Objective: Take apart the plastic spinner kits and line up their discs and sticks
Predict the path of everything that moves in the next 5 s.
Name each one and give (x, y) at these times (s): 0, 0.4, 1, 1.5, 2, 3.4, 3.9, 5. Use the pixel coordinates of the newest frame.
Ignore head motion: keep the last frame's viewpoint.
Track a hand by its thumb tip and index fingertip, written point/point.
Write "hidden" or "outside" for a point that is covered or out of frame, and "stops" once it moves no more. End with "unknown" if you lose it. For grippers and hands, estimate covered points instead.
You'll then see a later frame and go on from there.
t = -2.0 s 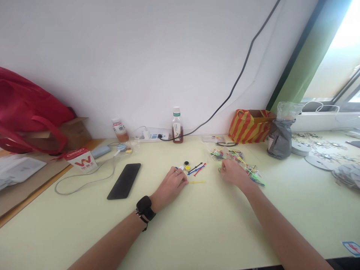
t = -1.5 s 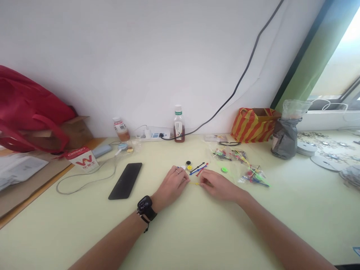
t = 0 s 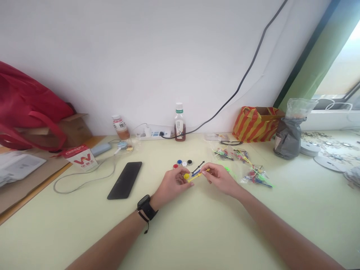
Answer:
yellow plastic stick: (195, 177) (199, 178) (202, 179) (196, 185) hidden (194, 182) (195, 181) (201, 173)
yellow plastic disc: (187, 176) (193, 178) (195, 183) (195, 181) (192, 179) (194, 177) (193, 176) (201, 174)
left hand: (195, 184)/(190, 175) (199, 185)/(200, 176) (199, 189)/(203, 180) (199, 187)/(199, 182) (194, 183)/(197, 176) (192, 176)/(192, 173) (193, 176)/(192, 173) (196, 182)/(194, 173)
right hand: (202, 171)/(202, 174) (200, 177)/(196, 177) (200, 181)/(197, 177) (197, 177)/(199, 175) (199, 175)/(200, 176) (202, 171)/(207, 186) (202, 170)/(210, 186) (201, 172)/(203, 176)

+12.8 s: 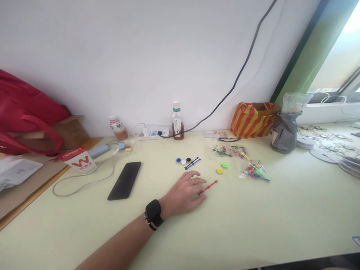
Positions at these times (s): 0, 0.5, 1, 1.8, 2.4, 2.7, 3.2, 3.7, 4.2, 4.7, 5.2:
red plastic stick: (209, 186) (210, 194) (207, 182) (196, 175) (193, 179) (192, 176) (193, 177) (194, 177) (194, 178) (197, 173) (204, 171)
blue plastic disc: (178, 160) (178, 160) (178, 160) (178, 160) (178, 160) (178, 160) (178, 160) (179, 161) (179, 162) (179, 163) (190, 177)
left hand: (206, 198)/(210, 194) (206, 197)/(210, 199) (198, 186)/(207, 185) (192, 177)/(196, 174) (190, 181)/(197, 182) (188, 181)/(197, 179) (193, 184)/(196, 177) (182, 168)/(185, 163) (179, 170)/(184, 162) (181, 172)/(182, 161) (190, 178)/(193, 173)

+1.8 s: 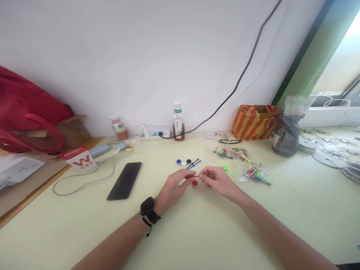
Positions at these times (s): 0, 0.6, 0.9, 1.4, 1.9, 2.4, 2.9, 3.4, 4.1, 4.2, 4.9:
red plastic stick: (196, 176) (193, 181) (192, 178) (193, 178) (194, 179) (194, 179) (197, 175) (204, 173) (219, 168) stops
red plastic disc: (195, 183) (194, 182) (194, 180) (194, 179) (194, 179) (194, 179) hidden hidden (221, 170) stops
blue plastic disc: (179, 161) (179, 161) (179, 161) (179, 161) (179, 162) (179, 163) (180, 164) (190, 179) (194, 181) stops
left hand: (192, 178)/(196, 175) (190, 183)/(197, 183) (188, 182)/(197, 180) (193, 185)/(196, 179) (183, 169)/(185, 165) (179, 171)/(185, 164) (181, 173)/(183, 162) (190, 180)/(193, 175) (186, 178)/(190, 174) (187, 177)/(190, 175) (187, 173)/(188, 174)
right hand: (198, 174)/(199, 179) (201, 183)/(200, 180) (198, 179)/(199, 179) (199, 177)/(199, 176) (208, 165)/(216, 180) (197, 187)/(190, 183) (202, 182)/(199, 188) (218, 174)/(212, 176) (201, 186)/(193, 180) (201, 186)/(193, 177) (204, 173)/(201, 174)

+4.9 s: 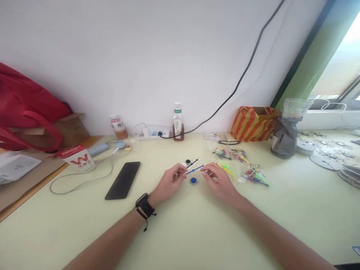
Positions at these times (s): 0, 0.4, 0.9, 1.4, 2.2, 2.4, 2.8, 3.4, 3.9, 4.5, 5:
yellow plastic disc: (227, 171) (227, 171) (227, 171) (227, 171) (227, 171) (227, 171) (222, 170) (205, 180) (189, 182) (196, 182) (211, 173)
red plastic stick: (218, 166) (218, 166) (218, 166) (218, 166) (218, 166) (218, 166) (219, 171) (199, 177) (188, 183) hidden hidden
red plastic disc: (220, 171) (220, 171) (220, 171) (220, 171) (220, 171) (220, 171) (219, 171) (199, 176) (187, 183) hidden hidden
blue plastic stick: (195, 170) (193, 175) (195, 179) (196, 180) (195, 181) (195, 181) (194, 181) (194, 185) (191, 186) (201, 175) (208, 167)
blue plastic disc: (193, 180) (193, 180) (193, 180) (194, 182) (194, 181) (194, 181) (194, 181) (192, 184) (184, 187) hidden hidden
left hand: (186, 173)/(187, 174) (183, 175)/(188, 177) (189, 177)/(193, 175) (193, 191)/(197, 185) (182, 166)/(182, 166) (190, 176)/(192, 170) (196, 193)/(199, 184) (194, 188)/(199, 172) (195, 190)/(198, 174) (180, 172)/(188, 160) (183, 175)/(186, 166)
right hand: (203, 173)/(200, 174) (201, 175)/(204, 175) (200, 176)/(202, 176) (201, 178)/(201, 178) (211, 165)/(216, 172) (219, 164)/(219, 165) (220, 171)/(218, 172) (207, 179)/(200, 179) (195, 193)/(188, 185) (189, 200)/(176, 190) (218, 171)/(208, 167)

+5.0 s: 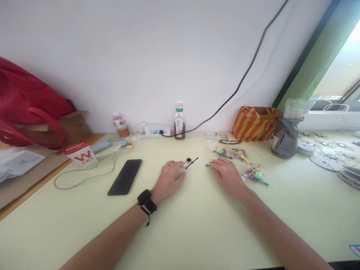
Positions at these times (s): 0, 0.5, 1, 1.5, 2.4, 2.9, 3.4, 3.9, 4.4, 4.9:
yellow plastic disc: (211, 172) (223, 165) (223, 165) (223, 165) (223, 165) (223, 165) (223, 165) (223, 165) (223, 165) hidden
white plastic disc: (185, 164) (185, 174) (184, 187) (192, 178) stops
left hand: (184, 173)/(187, 165) (189, 178)/(193, 175) (181, 185)/(194, 175) (190, 175)/(192, 178) (188, 174)/(187, 180) (192, 182)/(198, 176) (192, 181)/(196, 178) (192, 184)/(196, 181) (189, 174)/(191, 164) (182, 167)/(185, 163)
right hand: (218, 170)/(208, 166) (195, 184)/(189, 170) (203, 180)/(193, 175) (204, 179)/(202, 182) (201, 174)/(200, 172) (203, 176)/(202, 173) (201, 175)/(201, 175) (202, 176)/(201, 178) (203, 171)/(202, 166) (208, 165)/(213, 181)

